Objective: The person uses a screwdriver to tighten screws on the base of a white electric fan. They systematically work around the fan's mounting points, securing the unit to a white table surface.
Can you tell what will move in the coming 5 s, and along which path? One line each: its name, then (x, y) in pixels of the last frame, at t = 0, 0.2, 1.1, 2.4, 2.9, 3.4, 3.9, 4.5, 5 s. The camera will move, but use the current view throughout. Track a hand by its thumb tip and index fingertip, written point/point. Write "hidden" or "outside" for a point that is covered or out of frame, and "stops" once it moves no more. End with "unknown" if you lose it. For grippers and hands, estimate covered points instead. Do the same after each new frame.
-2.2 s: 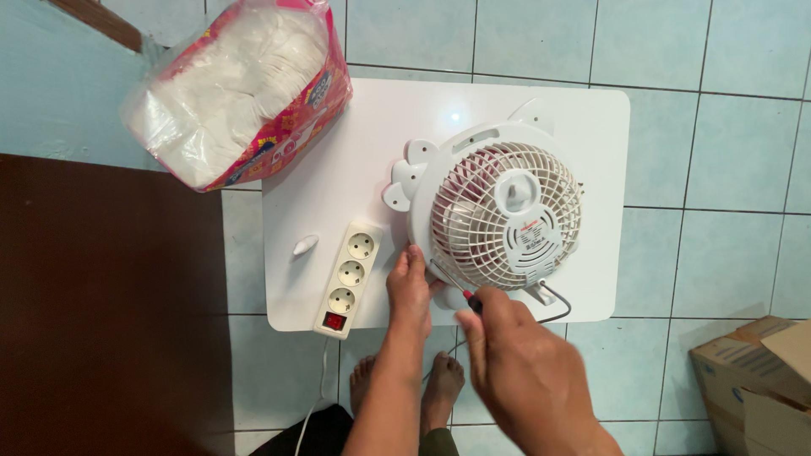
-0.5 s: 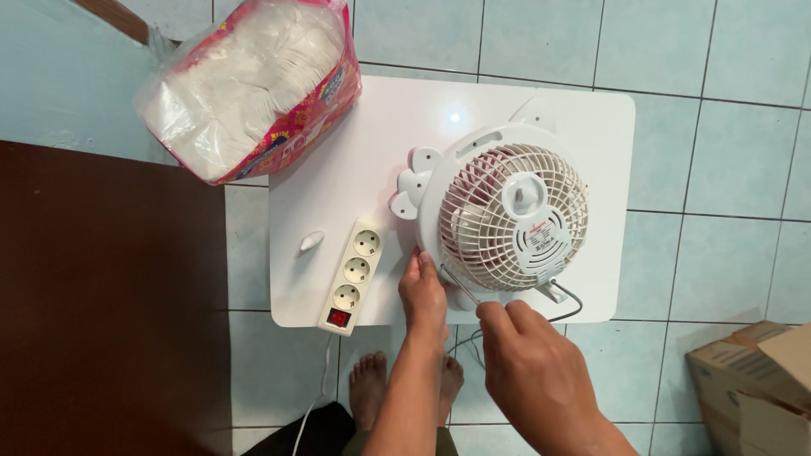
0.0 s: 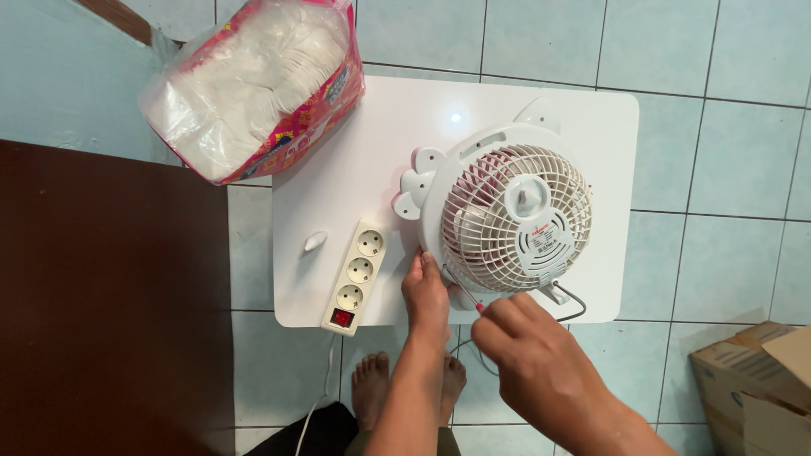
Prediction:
red and black screwdriver: (479, 307) (472, 311) (487, 313) (487, 312) (493, 307) (489, 299) stops
left hand: (426, 254)/(434, 239) (427, 253)/(436, 238) (450, 269)/(455, 276) (432, 250)/(438, 238) (430, 248)/(436, 238) (432, 251)/(438, 241) stops
right hand: (508, 351)/(490, 346) (498, 357)/(483, 359) (471, 356)/(495, 307) (484, 328)/(501, 319) (498, 330)/(512, 319) (498, 322)/(500, 299) (494, 316)/(496, 303) (497, 318)/(503, 309) (504, 312)/(511, 309)

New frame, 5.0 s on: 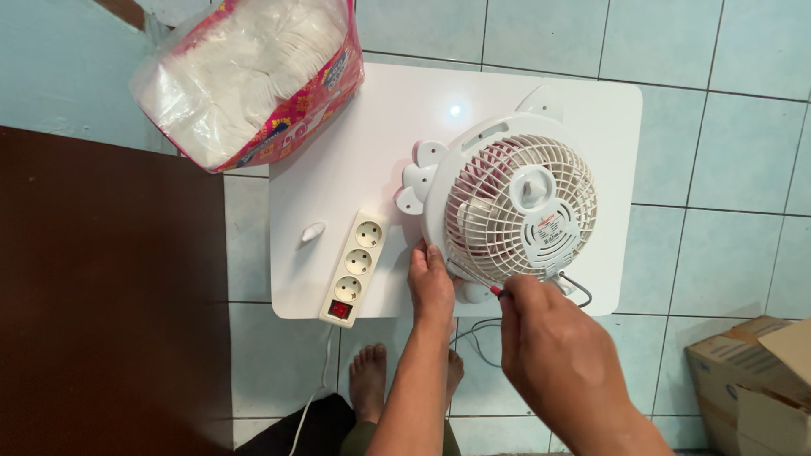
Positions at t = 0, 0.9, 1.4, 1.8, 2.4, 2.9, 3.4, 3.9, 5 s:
right hand: (506, 303)/(513, 301) (497, 317)/(519, 282) (519, 332)/(489, 312) (505, 308)/(512, 289) (501, 300)/(511, 296) (485, 326)/(482, 277) (486, 314)/(497, 266) (491, 312)/(512, 283) (515, 321)/(512, 304)

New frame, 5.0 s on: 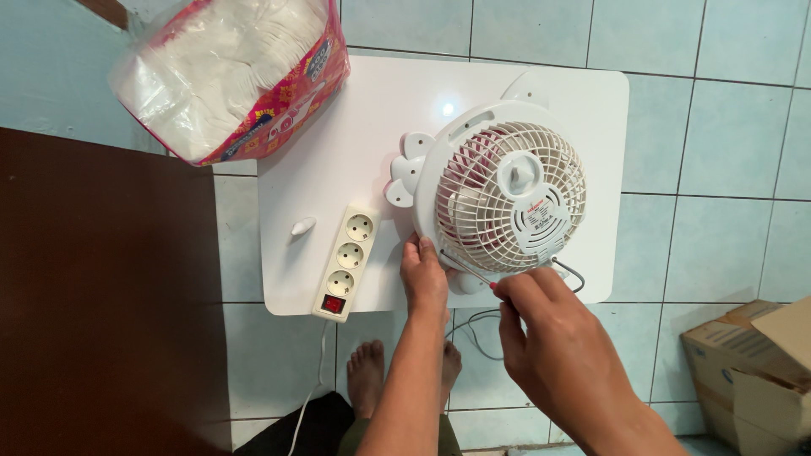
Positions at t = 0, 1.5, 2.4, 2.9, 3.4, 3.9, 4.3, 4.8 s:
red and black screwdriver: (493, 286) (492, 290) (492, 285) (497, 305) (551, 344) (741, 355) (662, 264) (633, 256)
left hand: (424, 238)/(429, 228) (425, 238)/(430, 226) (423, 238)/(430, 227) (424, 238)/(428, 227) (434, 261)/(444, 263) (618, 189)/(623, 186) (590, 174)/(589, 178) (601, 147)/(602, 152)
right hand: (504, 307)/(500, 291) (498, 312)/(500, 297) (500, 306)/(507, 294) (517, 343)/(507, 321) (574, 386)/(569, 364) (765, 402)/(785, 393) (677, 285)/(681, 287) (649, 276)/(646, 281)

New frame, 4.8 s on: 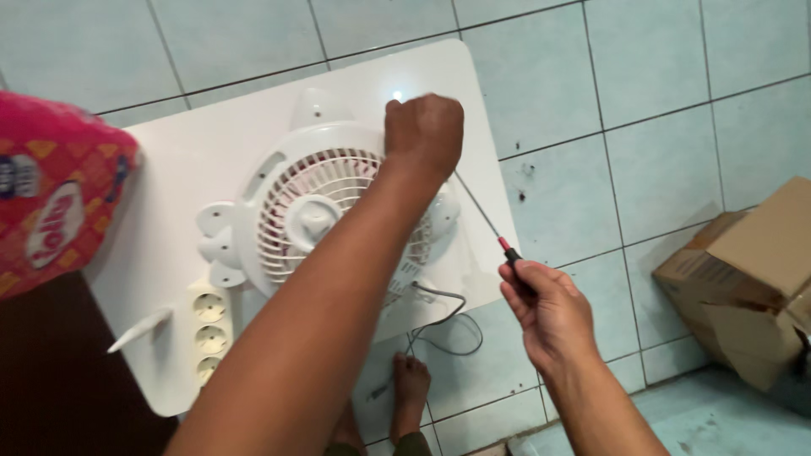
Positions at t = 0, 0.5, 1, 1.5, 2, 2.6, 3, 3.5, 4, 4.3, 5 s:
red and black screwdriver: (504, 244) (508, 236) (313, 308) (267, 313) (250, 314) (253, 316) (236, 326) (237, 315) (227, 318) (213, 326) (208, 321)
left hand: (434, 135)/(440, 139) (132, 253)/(141, 248) (211, 296)/(221, 276) (218, 288)/(227, 269) stops
right hand: (522, 265)/(527, 267) (536, 267)/(549, 247) (279, 358)/(293, 322) (214, 362)/(222, 326) (193, 365)/(195, 345) (198, 375)/(190, 347) (180, 394)/(148, 375) (168, 366)/(170, 359) (142, 398)/(140, 361) (134, 397)/(104, 393) (162, 387)/(137, 361)

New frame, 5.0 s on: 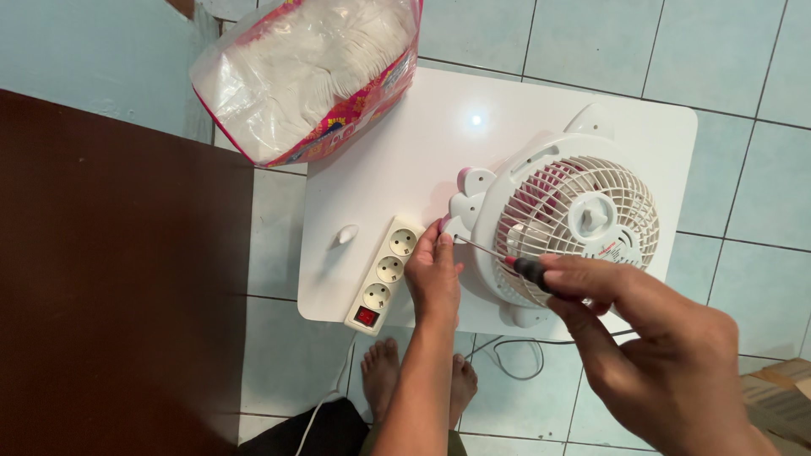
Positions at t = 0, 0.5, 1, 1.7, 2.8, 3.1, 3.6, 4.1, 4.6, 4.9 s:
red and black screwdriver: (511, 261) (505, 262) (507, 260) (512, 269) (346, 237) (342, 242) (419, 262) (520, 286) (529, 296) (530, 294)
small white bottle with orange label: (346, 234) (346, 234) (346, 234) (346, 234) (346, 234) (330, 217) (328, 197) stops
left hand: (445, 234)/(442, 221) (438, 231)/(441, 218) (438, 229)/(443, 221) (441, 227)/(446, 220) (408, 271)/(407, 262) (333, 264)/(319, 245) (423, 298)/(416, 288) (516, 308)/(524, 330) (434, 215)/(436, 209) (438, 216)/(440, 209)
right hand: (560, 302)/(560, 271) (550, 309)/(554, 281) (549, 300)/(558, 271) (551, 313)/(561, 286) (494, 324)/(477, 270) (499, 328)/(482, 288) (444, 349)/(446, 289) (527, 335)/(557, 303) (537, 337)/(560, 312) (537, 334)/(559, 309)

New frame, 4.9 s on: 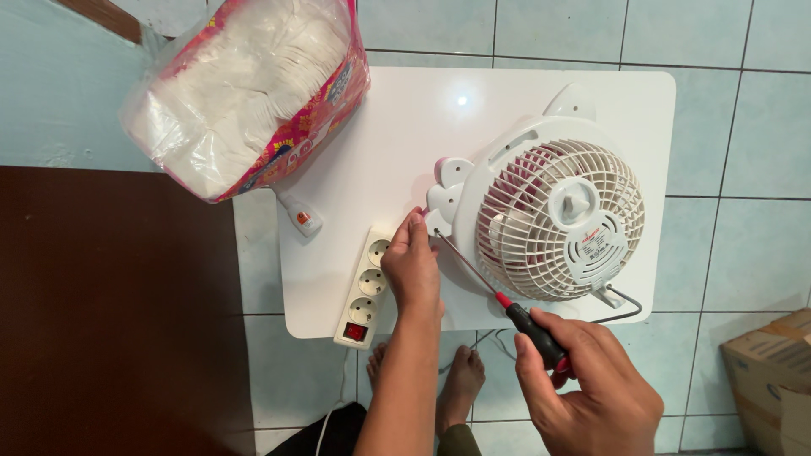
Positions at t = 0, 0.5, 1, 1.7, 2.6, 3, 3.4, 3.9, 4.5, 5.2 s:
red and black screwdriver: (503, 300) (487, 293) (486, 284) (489, 276) (510, 282) (517, 290) (546, 300) (549, 303) (524, 287) (517, 287)
left hand: (415, 218)/(419, 210) (415, 219)/(420, 212) (413, 221)/(418, 211) (415, 222)/(418, 212) (417, 221)/(419, 212) (414, 223)/(415, 214) (434, 242)/(425, 226) (430, 231)/(425, 229) (415, 219)/(414, 209) (415, 220)/(414, 210)
right hand: (518, 338)/(538, 310) (509, 339)/(505, 312) (498, 333)/(517, 283) (529, 323)/(530, 302) (529, 303)/(533, 274) (537, 325)/(537, 318) (561, 327)/(569, 315) (563, 329)/(573, 316) (539, 311)/(550, 296) (528, 314)/(531, 297)

